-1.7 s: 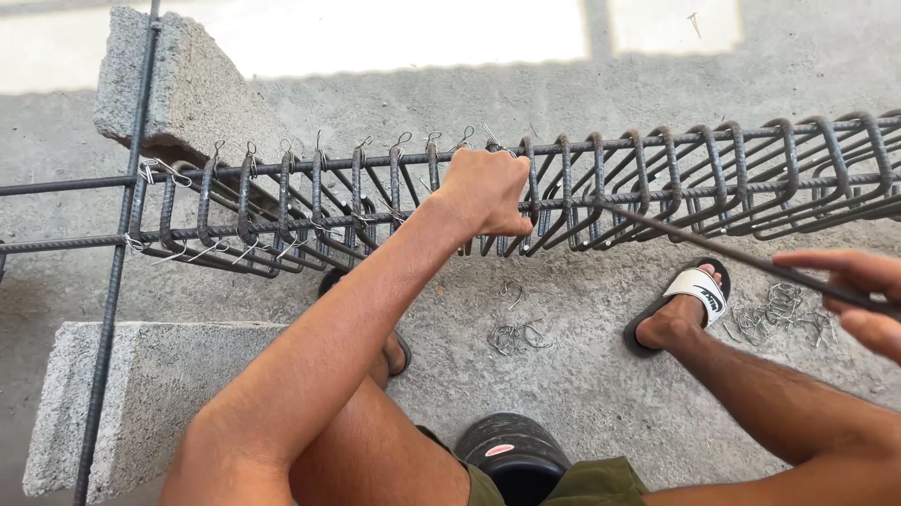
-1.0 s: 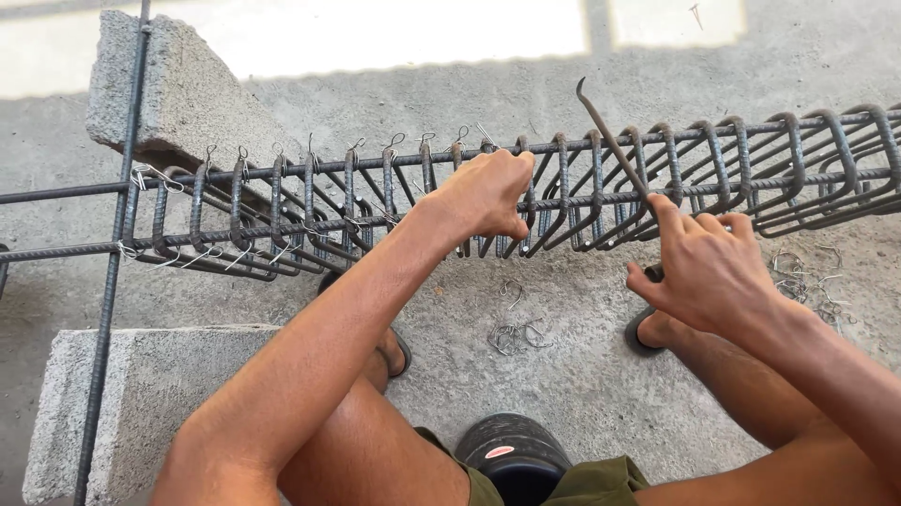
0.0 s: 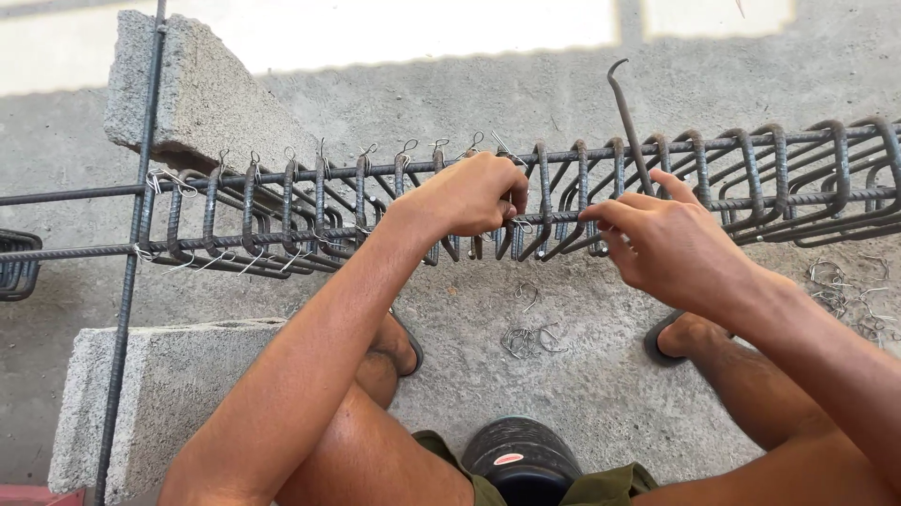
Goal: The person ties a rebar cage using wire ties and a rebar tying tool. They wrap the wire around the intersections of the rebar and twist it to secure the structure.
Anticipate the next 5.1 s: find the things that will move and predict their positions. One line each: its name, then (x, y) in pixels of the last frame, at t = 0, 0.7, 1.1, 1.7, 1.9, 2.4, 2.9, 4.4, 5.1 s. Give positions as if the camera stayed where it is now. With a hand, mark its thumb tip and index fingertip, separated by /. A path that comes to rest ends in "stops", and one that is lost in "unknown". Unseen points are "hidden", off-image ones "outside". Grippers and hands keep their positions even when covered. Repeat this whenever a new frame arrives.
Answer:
metal rebar tying hook with T-handle: (642, 169) (642, 169) (642, 169) (654, 173) (648, 177) (601, 178) (597, 173) (588, 204) (723, 169)
left hand: (505, 214)/(514, 220) (524, 208)/(522, 215) (505, 195)/(508, 205) (481, 152)/(483, 157) (480, 152)/(480, 157) (478, 157)/(480, 162) (471, 161)/(471, 167) (478, 169)/(477, 176) (532, 375)/(535, 373)
right hand: (618, 238)/(590, 217) (506, 237)/(554, 239) (558, 216)/(585, 220) (664, 249)/(690, 263) (659, 245)/(661, 268) (611, 245)/(602, 193) (599, 252)/(595, 201) (593, 285)/(598, 237) (718, 266)/(736, 214)

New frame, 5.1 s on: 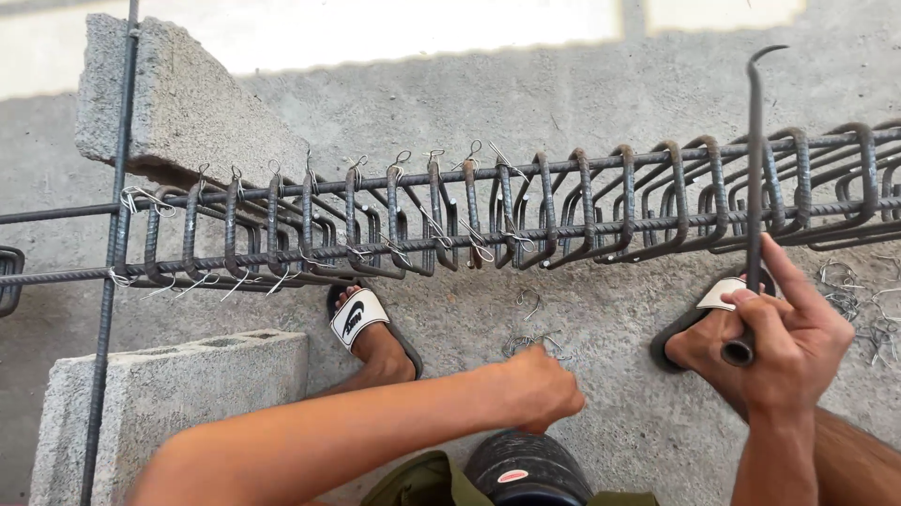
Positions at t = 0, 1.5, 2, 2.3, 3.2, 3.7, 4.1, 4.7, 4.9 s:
metal rebar tying hook with T-handle: (755, 194) (700, 201) (683, 185) (681, 174) stops
thin silver wire tie: hidden hidden hidden (584, 332) (640, 466) (649, 397) (652, 272) (621, 240) (626, 244)
left hand: (537, 401)/(540, 399) (571, 375)/(577, 377) (576, 359)/(587, 351) (580, 332)/(591, 325) outside/(625, 482) (656, 489)/(628, 452) (623, 313)/(621, 346) (592, 223)/(588, 280) (594, 230)/(596, 283)
right hand: (744, 297)/(765, 240) (695, 275)/(718, 233) (681, 270)/(698, 231) (787, 312)/(779, 287) (633, 426)/(614, 437) (657, 405)/(652, 390) (680, 293)/(652, 293) (663, 249)/(636, 280) (662, 259)/(618, 285)

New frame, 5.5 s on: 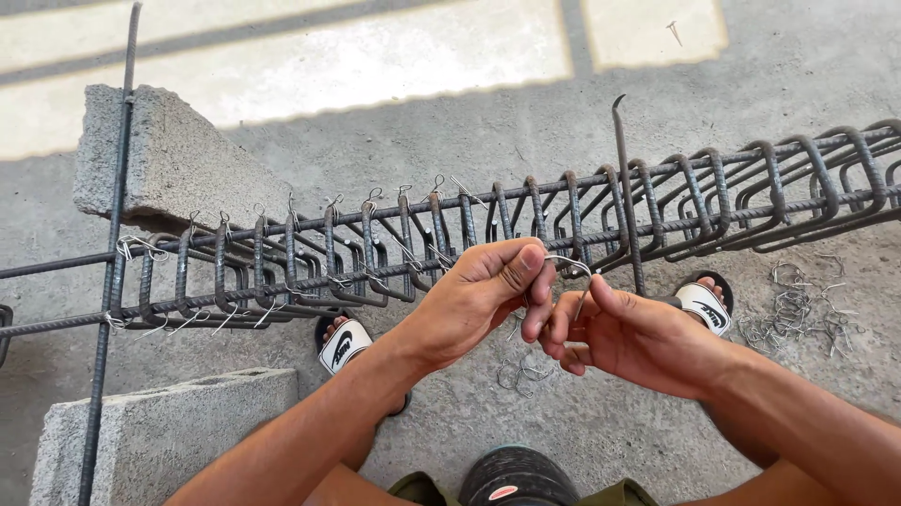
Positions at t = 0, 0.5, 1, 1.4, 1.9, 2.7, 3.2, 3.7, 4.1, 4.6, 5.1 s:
thin silver wire tie: (569, 261) (572, 266) (574, 265) (574, 269) (572, 310) (562, 326) (565, 344) (570, 337) (571, 332) (568, 370) (565, 328)
left hand: (535, 244)/(542, 297) (537, 251)/(542, 304) (545, 251)/(547, 305) (547, 258)/(542, 310) (556, 310)/(520, 346) (542, 331)/(516, 354) (546, 344)/(515, 365) (559, 331)/(523, 365) (561, 320)/(531, 357) (561, 370)/(527, 399) (553, 322)/(523, 361)
right hand: (599, 271)/(557, 338) (606, 266)/(567, 328) (611, 259)/(607, 327) (607, 260)/(621, 320) (602, 308)/(646, 354) (584, 327)/(614, 379) (575, 345)/(617, 385) (584, 358)/(588, 374) (596, 346)/(594, 342) (609, 356)/(595, 359) (580, 319)/(570, 306)

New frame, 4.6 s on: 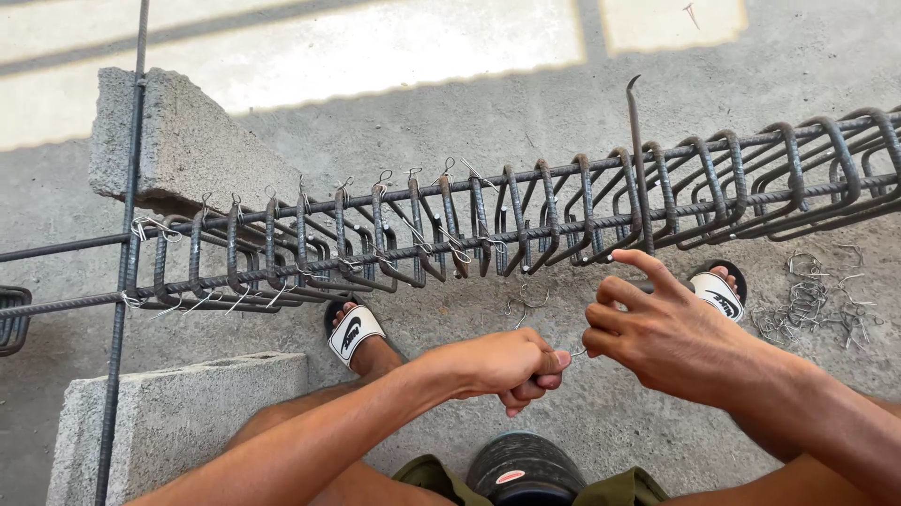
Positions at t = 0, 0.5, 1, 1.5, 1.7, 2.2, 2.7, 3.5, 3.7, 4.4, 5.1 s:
thin silver wire tie: (577, 354) (576, 309) (587, 290) (583, 293) (588, 283) (588, 286) (591, 321) (591, 291) (585, 301) (580, 298) (576, 272)
left hand: (570, 355)/(537, 382) (564, 304)/(534, 342) (574, 285)/(549, 324) (565, 279)/(572, 335) (562, 281)/(577, 337) (565, 293)/(554, 342) (573, 340)/(544, 386) (559, 278)/(557, 329) (562, 283)/(559, 333) (566, 283)/(557, 323) (570, 257)/(570, 289)
right hand: (619, 341)/(604, 344) (591, 301)/(581, 287) (602, 262)/(614, 274) (635, 298)/(614, 278) (643, 271)/(631, 267) (644, 265)/(612, 268) (626, 281)/(612, 298) (648, 272)/(632, 275) (599, 304)/(628, 285) (602, 289)/(636, 296) (600, 313)/(601, 313)

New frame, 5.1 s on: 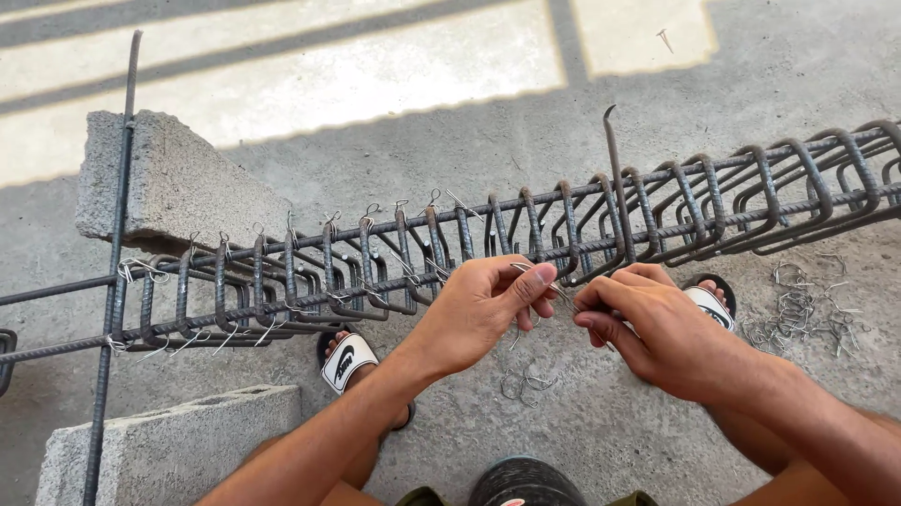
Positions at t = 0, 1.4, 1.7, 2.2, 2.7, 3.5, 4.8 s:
thin silver wire tie: (556, 287) (534, 263) (541, 239) (552, 221) (534, 207) (520, 198) (518, 202)
left hand: (548, 273)/(551, 304) (504, 222)/(530, 257) (493, 212)/(512, 224) (465, 149)/(455, 168) (498, 193)/(499, 194) (493, 191)/(493, 198) (496, 175)/(493, 189)
right hand: (582, 327)/(583, 326) (578, 310)/(567, 294) (600, 268)/(593, 262) (589, 245)/(599, 242) (555, 215)/(559, 217) (543, 221)/(558, 220) (549, 203)/(559, 206)

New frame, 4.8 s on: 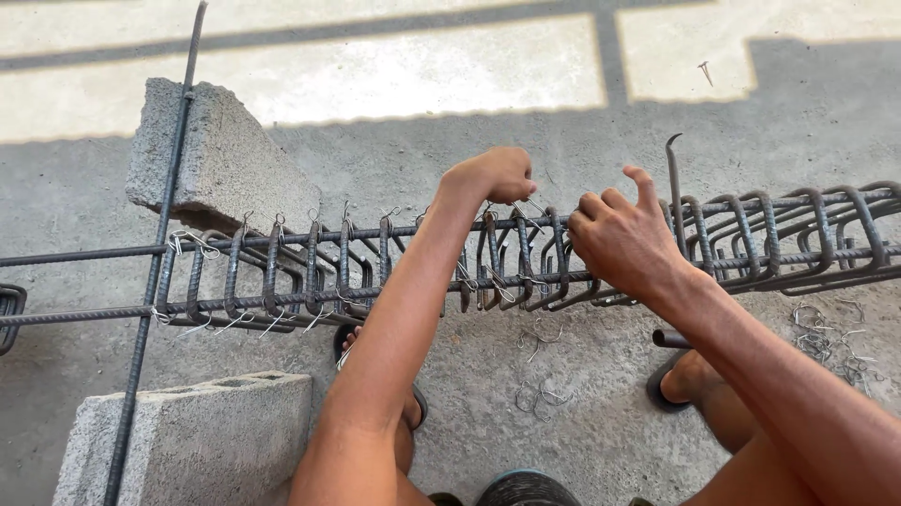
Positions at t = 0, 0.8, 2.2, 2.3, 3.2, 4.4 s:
metal rebar tying hook with T-handle: (680, 236) (680, 236) (680, 236) (680, 236) (680, 236) (721, 331)
left hand: (525, 185)/(520, 199) (526, 190)/(529, 204) (546, 222)/(531, 230) (550, 229)/(540, 236) (563, 206)/(562, 208) (575, 217)/(551, 214)
right hand: (580, 221)/(589, 225) (572, 235)/(574, 228) (558, 207)/(561, 213) (560, 209)/(561, 215) (570, 219)/(581, 214) (797, 414)/(756, 343)

